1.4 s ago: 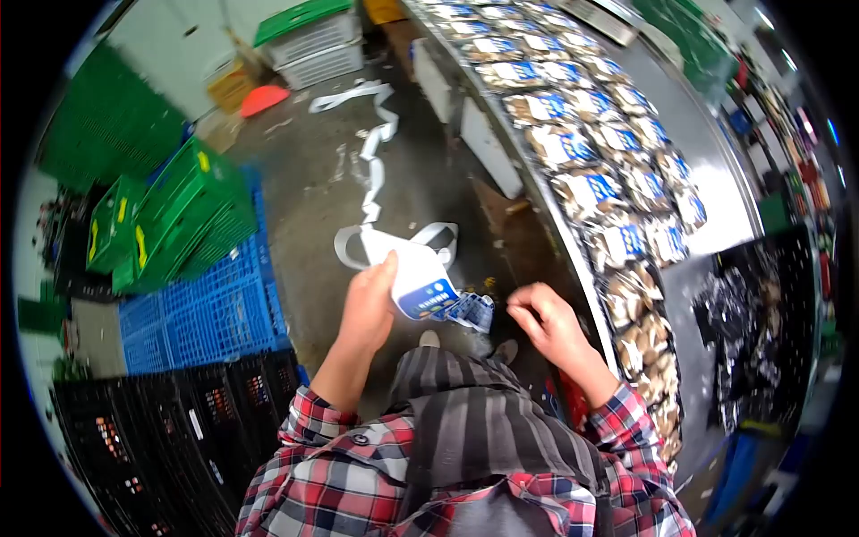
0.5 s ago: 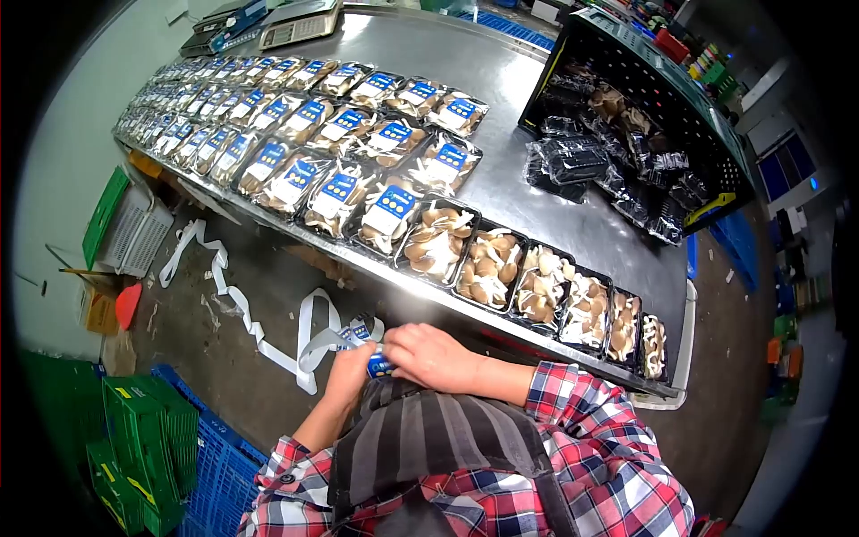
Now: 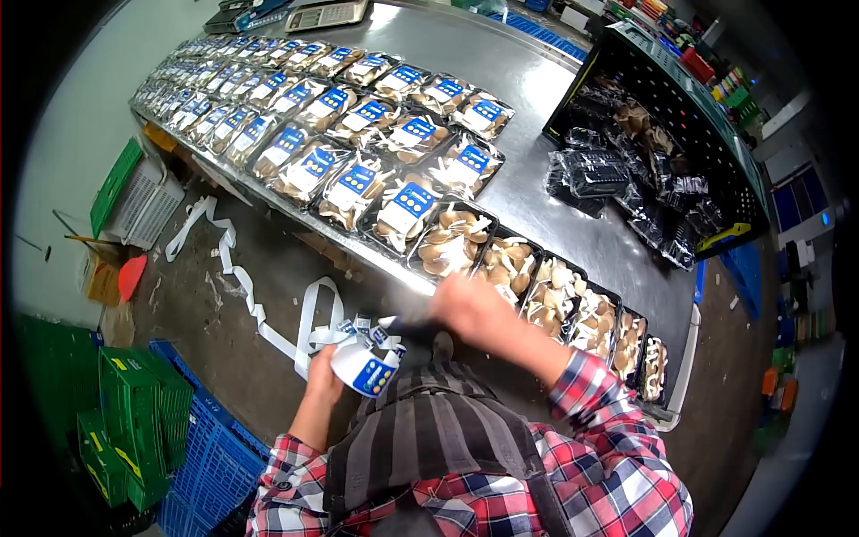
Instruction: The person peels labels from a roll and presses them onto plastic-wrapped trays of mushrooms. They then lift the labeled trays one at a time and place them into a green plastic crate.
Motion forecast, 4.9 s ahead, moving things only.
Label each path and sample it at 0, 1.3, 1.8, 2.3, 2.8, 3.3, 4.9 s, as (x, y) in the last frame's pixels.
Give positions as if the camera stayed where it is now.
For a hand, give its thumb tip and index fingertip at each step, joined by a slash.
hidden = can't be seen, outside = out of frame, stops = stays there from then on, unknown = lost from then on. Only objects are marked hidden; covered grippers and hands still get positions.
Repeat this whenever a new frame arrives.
roll of blue-and-white labels: (362, 367) (379, 364) (373, 367) (384, 382) (445, 381) (498, 375) (503, 390)
blue-and-white label: (409, 326) (455, 239) stops
left hand: (338, 345)/(351, 341) (372, 363)/(378, 374) (357, 350)/(370, 350) (378, 391)/(390, 395) (442, 384)/(439, 399) (465, 354)/(470, 360) (484, 383)/(489, 381)
right hand: (441, 303)/(442, 298) (400, 377)/(399, 372) (528, 255)/(534, 255) (473, 319)/(481, 297) (470, 407)/(468, 403) (546, 385)/(547, 382) (530, 402)/(534, 390)

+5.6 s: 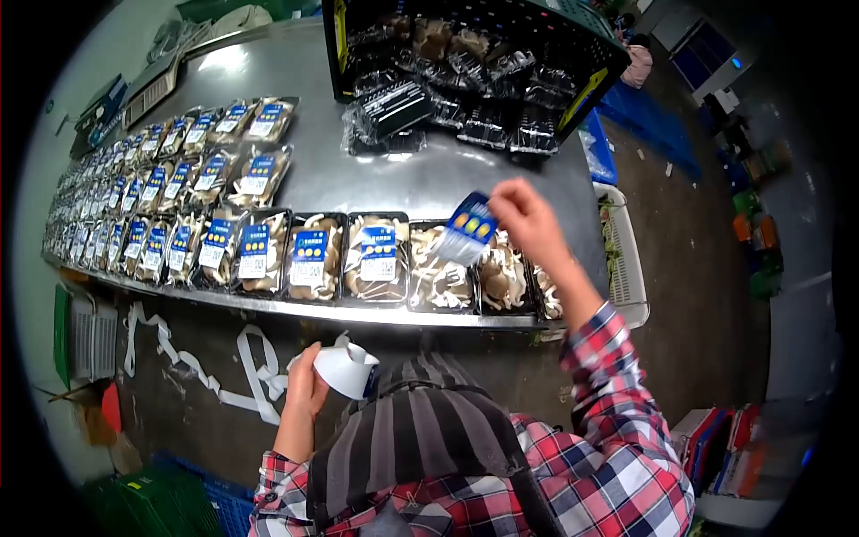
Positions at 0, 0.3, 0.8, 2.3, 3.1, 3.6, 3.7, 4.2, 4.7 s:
roll of blue-and-white labels: (345, 371) (373, 383) (369, 373) (356, 372) (369, 381) (327, 404) (326, 397) (287, 355) (267, 336)
wrapped mushroom tray: hidden hidden hidden hidden (390, 107) (390, 107) (390, 107) (382, 105) (333, 126)
blue-and-white label: (467, 228) (452, 259) (444, 267) stops
left hand: (319, 345)/(331, 349) (375, 394)/(386, 392) (352, 371)/(362, 386) (345, 358)/(355, 371) (347, 372)/(365, 380) (329, 433)/(337, 417) (328, 428)/(336, 415) (290, 373)/(297, 366) (266, 353)/(277, 345)
right hand: (484, 215)/(482, 212) (460, 238)/(463, 233) (391, 354)/(382, 333) (388, 387)/(380, 375) (568, 265)/(570, 256) (479, 230)/(488, 211) (437, 206)/(451, 192) (382, 124)/(367, 103) (355, 102)/(362, 102)

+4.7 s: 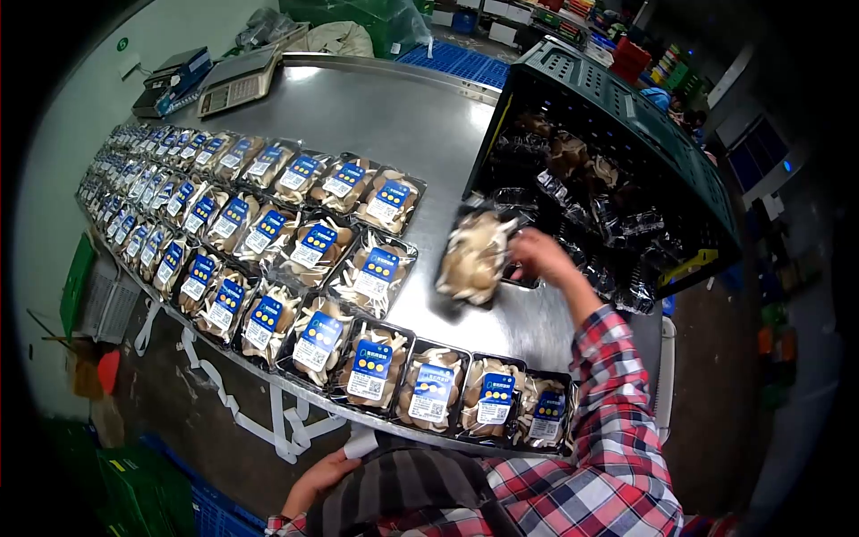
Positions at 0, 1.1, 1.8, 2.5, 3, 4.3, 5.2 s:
roll of blue-and-white labels: (360, 442) (355, 438) (319, 436) (351, 460) (340, 445) (353, 449) (371, 456)
wrapped mushroom tray: (476, 255) (432, 284) stops
wrapped mushroom tray: (517, 258) (508, 289) (484, 306) stops
left hand: (360, 461)/(367, 450) (351, 446)/(359, 446) (309, 426)/(325, 433) (343, 464)/(358, 468) (322, 437)/(336, 449) (335, 452)/(345, 453) (377, 482)/(384, 471)
right hand: (514, 246)/(515, 241) (504, 292)/(527, 266) (339, 439)/(333, 433) (443, 268)/(447, 256) (360, 448)/(342, 431) (489, 291)/(494, 281) (626, 220)/(641, 203)

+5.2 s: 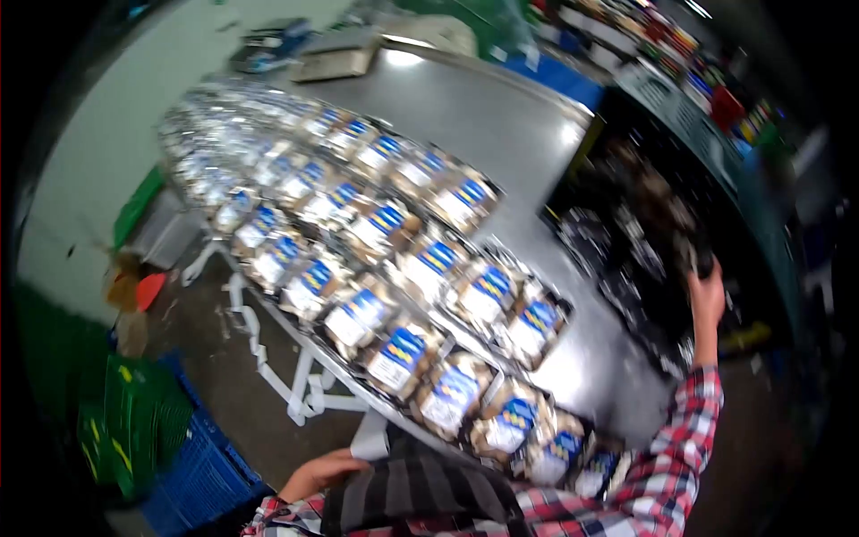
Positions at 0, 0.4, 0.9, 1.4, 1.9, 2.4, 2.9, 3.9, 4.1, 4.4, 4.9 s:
roll of blue-and-white labels: (370, 440) (395, 452) (407, 456) (398, 472) (423, 482) (426, 477) (408, 474) (425, 483) (408, 480) (406, 475) (493, 506)
wrapped mushroom tray: (695, 258) (652, 335) (573, 362) stops
wrapped mushroom tray: hidden hidden hidden hidden (703, 278) (707, 269) (635, 382) (615, 400) stops
blue-and-white label: hidden hidden hidden hidden hidden hidden hidden hidden hidden (624, 412) (614, 394)
left hand: (367, 467)/(378, 459) (381, 475)/(391, 470) (387, 442)/(400, 451) (376, 440)/(384, 449) (412, 475)/(424, 477) (424, 500)/(427, 493) (398, 483)/(402, 486) (411, 485)/(415, 486) (388, 461)/(398, 467) (391, 462)/(401, 462) (490, 518)/(494, 518)
right hand: (692, 274)/(711, 259) (686, 321)/(686, 298) (553, 354)/(557, 343) (435, 479)/(432, 477) (583, 351)/(591, 342) (706, 283)/(709, 259) (658, 358)/(656, 346) (450, 504)/(450, 499) (442, 509)/(442, 504) (641, 402)/(645, 397) (652, 377)/(666, 353)

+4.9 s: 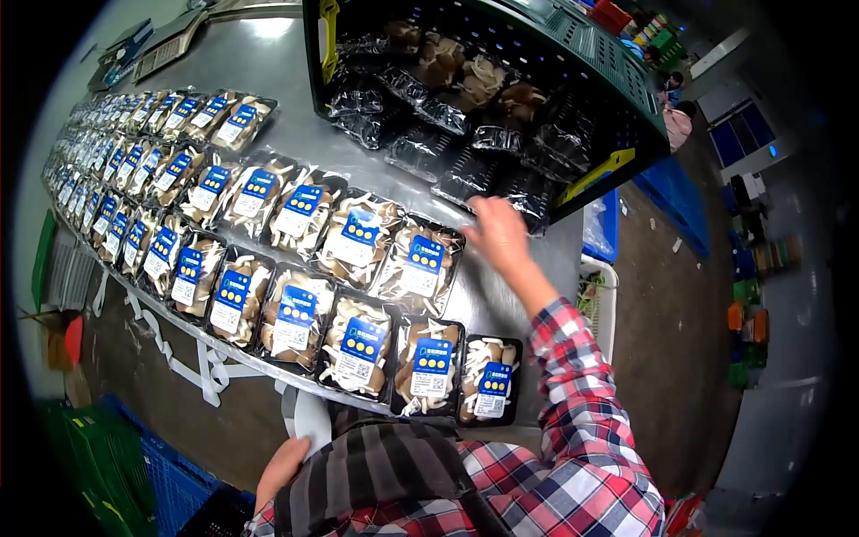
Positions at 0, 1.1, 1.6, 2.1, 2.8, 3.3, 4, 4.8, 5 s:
roll of blue-and-white labels: (310, 420) (294, 422) (289, 416) (317, 427) (249, 472) (316, 454) (316, 455) (335, 446) (363, 458)
wrapped mushroom tray: hidden hidden hidden hidden (540, 124) (582, 346) (541, 391) stops
blue-and-white label: hidden hidden hidden hidden hidden hidden hidden (568, 414) (553, 401)
left hand: (305, 435)/(322, 437) (271, 416)/(291, 420) (264, 410)/(277, 415) (293, 437)/(296, 432) (234, 492)/(245, 485) (318, 477)/(326, 466) (300, 448)/(316, 457) (316, 441)/(327, 437) (349, 461)/(358, 464)
right hand: (467, 236)/(473, 203) (351, 360)/(342, 339) (332, 398)/(327, 397) (495, 270)/(503, 255) (552, 153)/(565, 120) (593, 373)/(591, 357) (339, 486)/(328, 464) (570, 384)/(576, 379) (553, 375)/(557, 361)

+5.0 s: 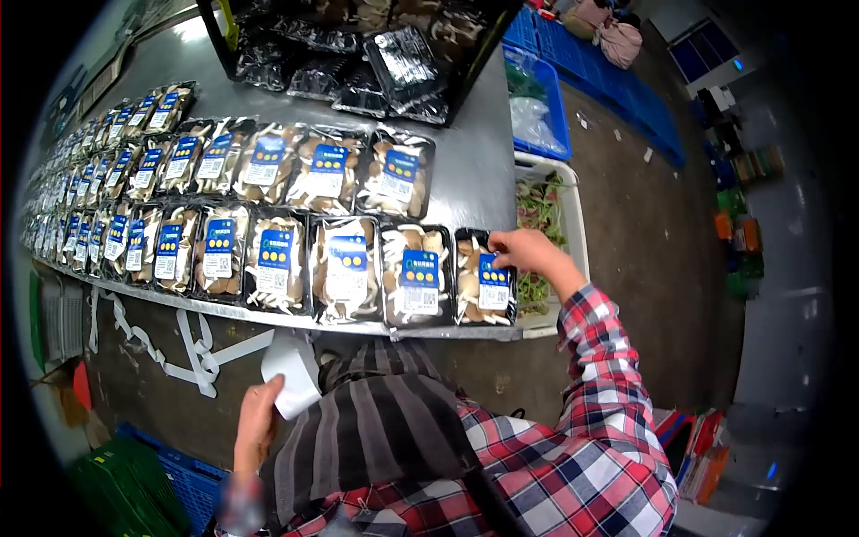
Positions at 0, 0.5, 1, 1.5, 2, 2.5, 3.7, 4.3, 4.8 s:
roll of blue-and-white labels: (291, 377) (294, 398) (295, 386) (283, 383) (235, 384) (259, 361) (291, 391) (250, 375) (262, 378)
wrapped mushroom tray: (405, 67) (397, 54) (458, 123) (456, 181) (450, 187) stops
wrapped mushroom tray: hidden hidden hidden hidden hidden hidden (393, 59) (275, 206) (275, 206)
blue-and-white label: hidden hidden hidden hidden hidden (370, 213) (454, 184) stops
left hand: (273, 379)/(290, 386) (301, 426)/(307, 417) (302, 412)/(304, 395) (275, 389)/(287, 387) (230, 378)/(248, 373) (223, 371)/(234, 367) (304, 419)/(308, 404) (233, 381)/(251, 373) (241, 379)/(261, 381)
right hand: (496, 259)/(498, 243) (384, 90)/(410, 51) (489, 145)/(482, 131) (490, 199)/(492, 185) (249, 388)/(234, 375) (390, 184)/(397, 176) (414, 42)/(406, 29) (247, 326)/(234, 309) (263, 378)/(257, 367)

